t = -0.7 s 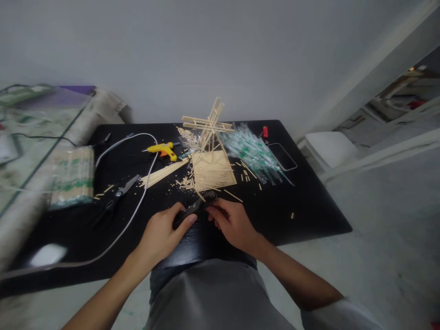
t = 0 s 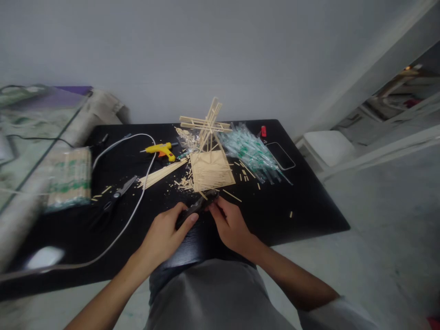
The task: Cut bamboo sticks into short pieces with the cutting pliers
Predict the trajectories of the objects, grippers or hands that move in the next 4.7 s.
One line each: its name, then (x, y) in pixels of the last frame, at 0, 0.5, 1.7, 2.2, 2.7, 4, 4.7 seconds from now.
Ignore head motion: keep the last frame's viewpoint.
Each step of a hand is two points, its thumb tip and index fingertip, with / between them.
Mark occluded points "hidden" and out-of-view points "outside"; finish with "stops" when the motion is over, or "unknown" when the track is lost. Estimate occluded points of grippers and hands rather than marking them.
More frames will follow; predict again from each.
black cutting pliers: (198, 205) (197, 209) (192, 210) (194, 214) (188, 206) (187, 212) (185, 209)
short bamboo stick: (205, 198) (205, 201) (203, 207) (212, 223) (219, 215) (202, 187) (209, 192)
left hand: (195, 214)/(189, 219) (194, 219)/(188, 226) (190, 215)/(183, 225) (191, 213)/(181, 231) (183, 206)/(170, 228) (187, 215)/(175, 228) (183, 213)/(175, 225)
right hand: (211, 204)/(206, 212) (208, 206)/(212, 220) (202, 219)/(205, 209) (205, 228)/(197, 204) (213, 213)/(207, 190) (201, 187)/(191, 180) (204, 190)/(202, 186)

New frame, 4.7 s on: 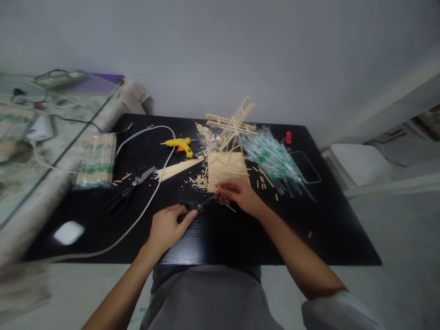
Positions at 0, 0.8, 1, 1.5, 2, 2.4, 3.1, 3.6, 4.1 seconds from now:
black cutting pliers: (197, 207) (200, 174) (203, 178) (208, 188) stops
left hand: (195, 211)/(185, 222) (195, 177)/(189, 183) (197, 183)/(189, 184) (205, 194)/(198, 182) (205, 193)/(197, 186) stops

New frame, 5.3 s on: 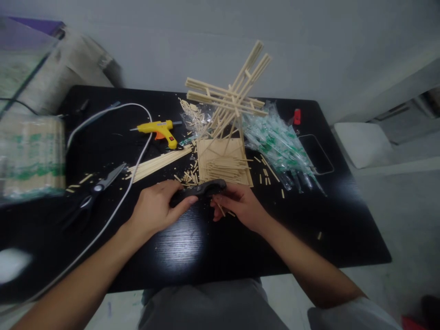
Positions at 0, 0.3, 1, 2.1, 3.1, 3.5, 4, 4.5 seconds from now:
black cutting pliers: (198, 191) (195, 181) (199, 186) (187, 182) (173, 178) (174, 172) (177, 175) (180, 173)
short bamboo stick: (220, 207) (220, 204) (217, 211) (214, 220) (218, 206) (217, 194) hidden hidden
short bamboo stick: (231, 213) (231, 213) (231, 213) hidden hidden hidden (227, 205) (241, 196)
left hand: (193, 197)/(182, 195) (185, 188)/(179, 203) (190, 193)/(186, 197) (178, 178)/(195, 204) (164, 168)/(190, 189) (165, 166)/(186, 190) (167, 170)/(185, 192) (170, 171)/(187, 192)
right hand: (214, 198)/(212, 199) (216, 196)/(209, 185) (214, 198)/(213, 186) (207, 215)/(197, 197) (210, 202)/(209, 192) (214, 202)/(212, 194) (234, 208)/(226, 203) (249, 203)/(244, 197)

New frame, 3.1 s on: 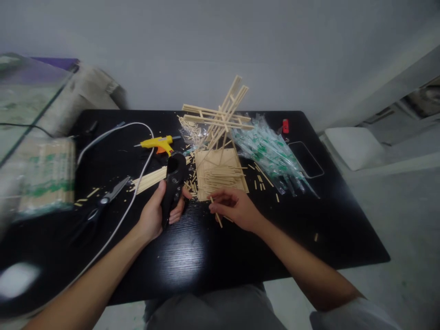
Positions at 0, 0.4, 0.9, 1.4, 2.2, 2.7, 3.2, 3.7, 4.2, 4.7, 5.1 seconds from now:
black cutting pliers: (173, 188) (174, 182) (177, 184) (179, 182) (182, 179) (181, 180) (171, 170) (165, 171) (164, 172) (164, 174) (188, 194)
short bamboo stick: (216, 212) (215, 201) hidden hidden hidden hidden hidden hidden hidden hidden hidden
short bamboo stick: hidden hidden (226, 212) (238, 203) (223, 170) (217, 171) (221, 172) hidden hidden hidden hidden
long bamboo stick: hidden hidden hidden hidden hidden hidden hidden hidden (177, 167) (163, 168) (217, 196)
left hand: (165, 179)/(189, 197) (166, 177)/(186, 198) (168, 180)/(185, 201) (170, 181)/(187, 201) (172, 181)/(188, 201) (170, 184)/(187, 200) (167, 180)/(175, 185) (161, 180)/(156, 178) (159, 180)/(156, 179) (154, 184)/(156, 182) (168, 200)/(180, 185)
right hand: (208, 209)/(208, 200) (213, 209)/(210, 202) (232, 215)/(225, 209) (246, 209)/(241, 203) (229, 171)/(228, 173) (222, 172)/(222, 173) (225, 174)/(224, 173) (226, 206)/(222, 208) (225, 206)/(220, 208) (222, 206)/(219, 209) (213, 207)/(210, 190)

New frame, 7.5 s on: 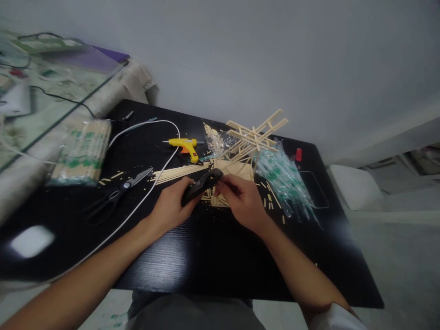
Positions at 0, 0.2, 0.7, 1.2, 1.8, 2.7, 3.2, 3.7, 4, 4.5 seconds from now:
right hand: (217, 183)/(214, 193) (216, 183)/(215, 196) (216, 183)/(215, 197) (216, 183)/(216, 197) (210, 187)/(218, 186) (212, 190)/(217, 195) (211, 187)/(217, 194) (212, 188)/(215, 200) (212, 186)/(216, 199) (216, 182)/(217, 192)

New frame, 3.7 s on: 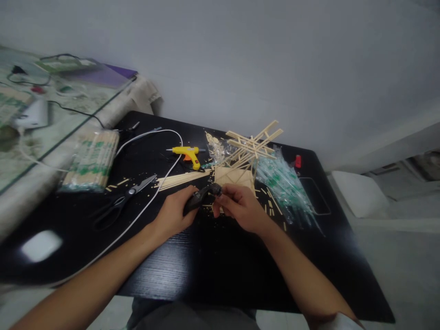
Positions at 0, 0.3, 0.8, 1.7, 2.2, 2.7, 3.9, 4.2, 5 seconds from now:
black cutting pliers: (201, 195) (202, 194) (197, 189) (202, 194) (204, 193) (204, 192) (178, 172) (171, 170) (203, 187)
long bamboo stick: (216, 195) (218, 194) (218, 191) (223, 183) (217, 193) (218, 193) (208, 187) (204, 194) (221, 225)
left hand: (196, 204)/(201, 200) (195, 203)/(195, 206) (200, 197)/(198, 202) (198, 201)/(195, 203) (194, 202)/(196, 192) (193, 200)/(193, 189) (196, 185)/(193, 190) (188, 182)/(184, 188) (208, 199)/(202, 200)
right hand: (213, 195)/(216, 206) (213, 192)/(217, 205) (217, 189)/(218, 198) (226, 185)/(223, 189) (217, 198)/(210, 191) (216, 198)/(214, 190) (247, 192)/(260, 194) (235, 217)/(233, 210) (230, 243)/(219, 231)

